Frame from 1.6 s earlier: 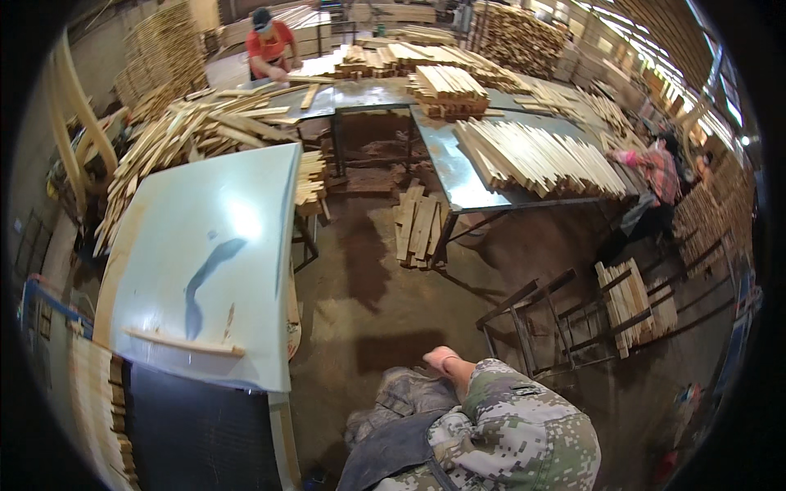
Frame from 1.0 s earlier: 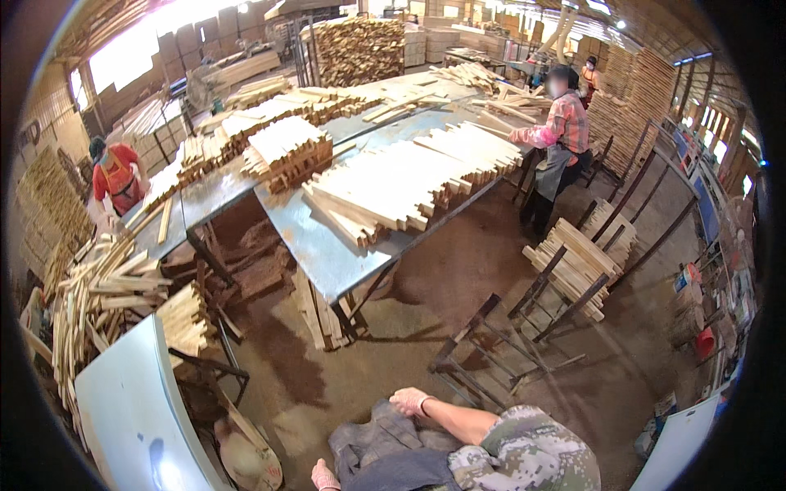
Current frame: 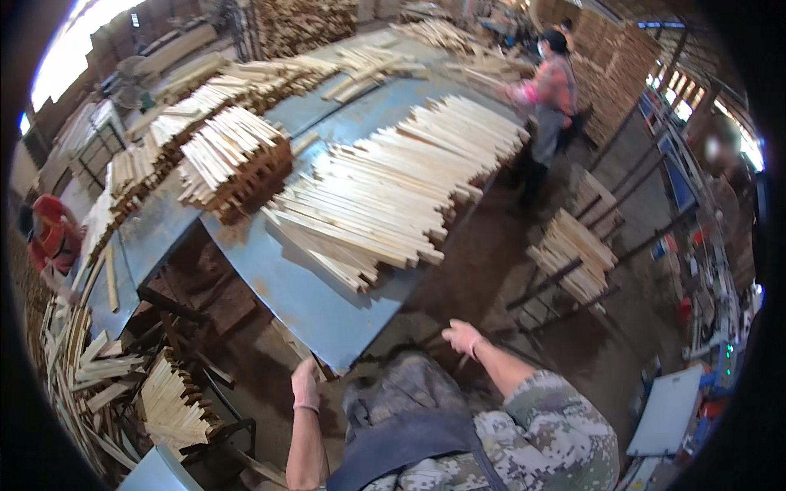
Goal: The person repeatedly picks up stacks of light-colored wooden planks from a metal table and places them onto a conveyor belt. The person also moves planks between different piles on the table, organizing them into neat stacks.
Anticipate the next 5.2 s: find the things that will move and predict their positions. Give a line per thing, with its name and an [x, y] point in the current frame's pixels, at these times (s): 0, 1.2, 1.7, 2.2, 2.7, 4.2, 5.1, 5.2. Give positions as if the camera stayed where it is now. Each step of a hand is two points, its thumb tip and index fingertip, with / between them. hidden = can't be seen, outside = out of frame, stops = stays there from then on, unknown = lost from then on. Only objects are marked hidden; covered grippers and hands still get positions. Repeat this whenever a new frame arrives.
wide bundle of pale wooden planks: [350, 218] [368, 222] [362, 223] [358, 228] [360, 226] [218, 444] outside outside
left hand: [314, 359]/[317, 367] [372, 253]/[356, 258] [337, 262]/[316, 265] [328, 258]/[309, 270] [339, 245]/[327, 253] outside unknown
right hand: [447, 336]/[452, 333] [486, 219]/[482, 218] [464, 238]/[458, 226] [405, 186]/[404, 179] [388, 180]/[404, 182] [157, 408]/[172, 389] outside outside

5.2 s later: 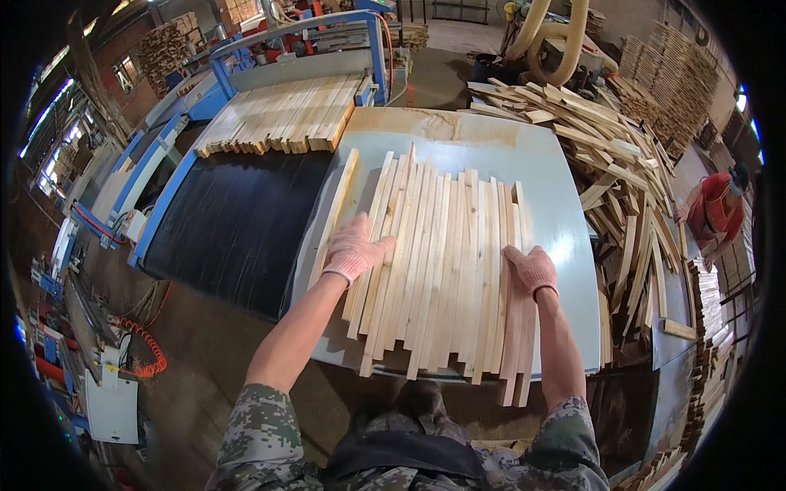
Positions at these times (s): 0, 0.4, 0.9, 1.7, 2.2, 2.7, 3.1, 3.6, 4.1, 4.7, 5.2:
wide bundle of pale wooden planks: [440, 268] [402, 253] [410, 257] [402, 249] [399, 252] [414, 245] stops
left hand: [389, 242]/[356, 217] [341, 241]/[313, 228] [332, 244]/[325, 222] [338, 245]/[330, 224] [333, 239]/[329, 224] [349, 240]/[337, 223] [351, 239]/[338, 219] [348, 233]/[342, 218] stops
right hand: [508, 250]/[531, 262] [466, 225]/[493, 232] [522, 358]/[527, 342] [502, 297]/[510, 292] [480, 255]/[498, 273] [492, 226]/[511, 240] [496, 220]/[518, 229] stops

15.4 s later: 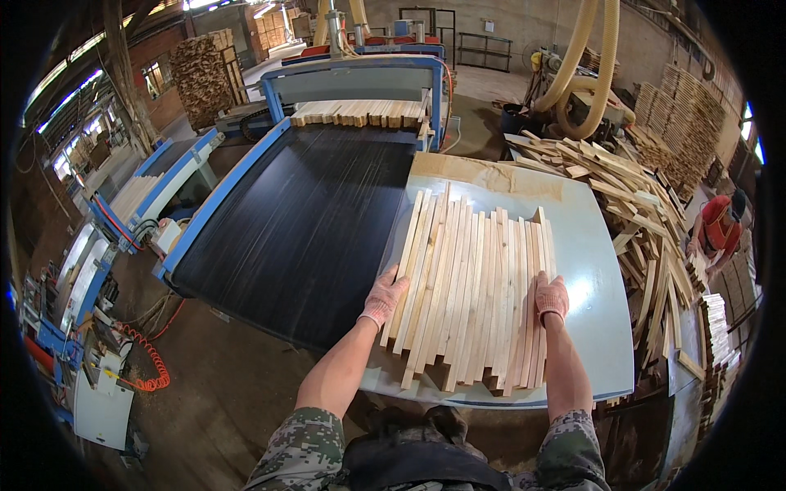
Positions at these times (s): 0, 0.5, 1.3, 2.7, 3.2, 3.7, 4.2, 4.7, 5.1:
wide bundle of pale wooden planks: [468, 295] [466, 294] [471, 292] [247, 232] [251, 207] hidden hidden hidden hidden
left hand: [408, 277]/[397, 266] [405, 278]/[396, 265] [407, 277]/[396, 264] [233, 260]/[223, 246] [284, 241]/[287, 226] [492, 448]/[494, 447] [450, 422]/[442, 418] [578, 423]/[572, 425] [586, 412]/[578, 415]
right hand: [545, 273]/[558, 281] [544, 272]/[557, 281] [557, 295]/[552, 309] [275, 266]/[268, 255] [366, 319]/[356, 311] outside outside outside outside

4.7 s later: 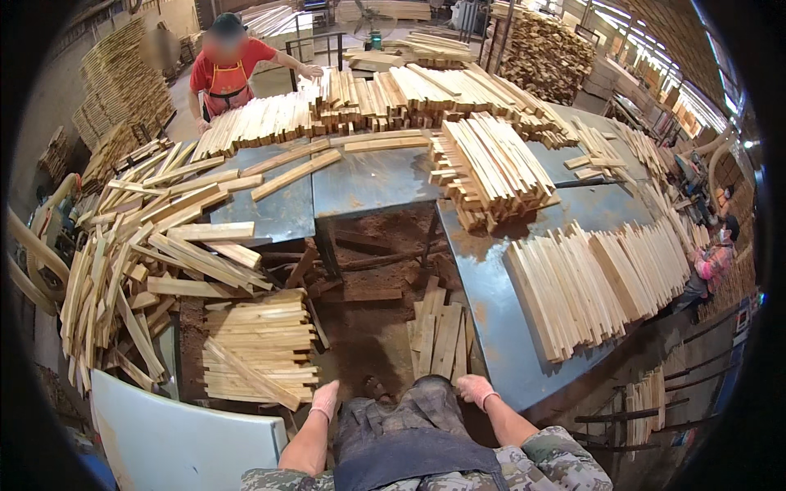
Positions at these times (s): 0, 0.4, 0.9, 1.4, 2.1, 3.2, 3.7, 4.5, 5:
small bundle of pale and brown wooden planks: [340, 93] [340, 93] [340, 93] [340, 93] [321, 89] [320, 85] [321, 88] [324, 95] [357, 93]
left hand: [334, 381]/[337, 388] [322, 358]/[326, 365] [316, 325]/[320, 331] [328, 206]/[332, 214] [296, 122]/[285, 125] [301, 106]/[298, 112] [312, 97]/[299, 103] [319, 113]/[313, 115] [339, 128]/[328, 119]
right hand: [452, 381]/[456, 384] [428, 349]/[429, 354] [410, 267]/[411, 270] [368, 212]/[368, 220] [351, 111]/[363, 107] [328, 105]/[340, 101] [334, 94]/[339, 100] [331, 98]/[339, 108] [361, 107]/[373, 116]

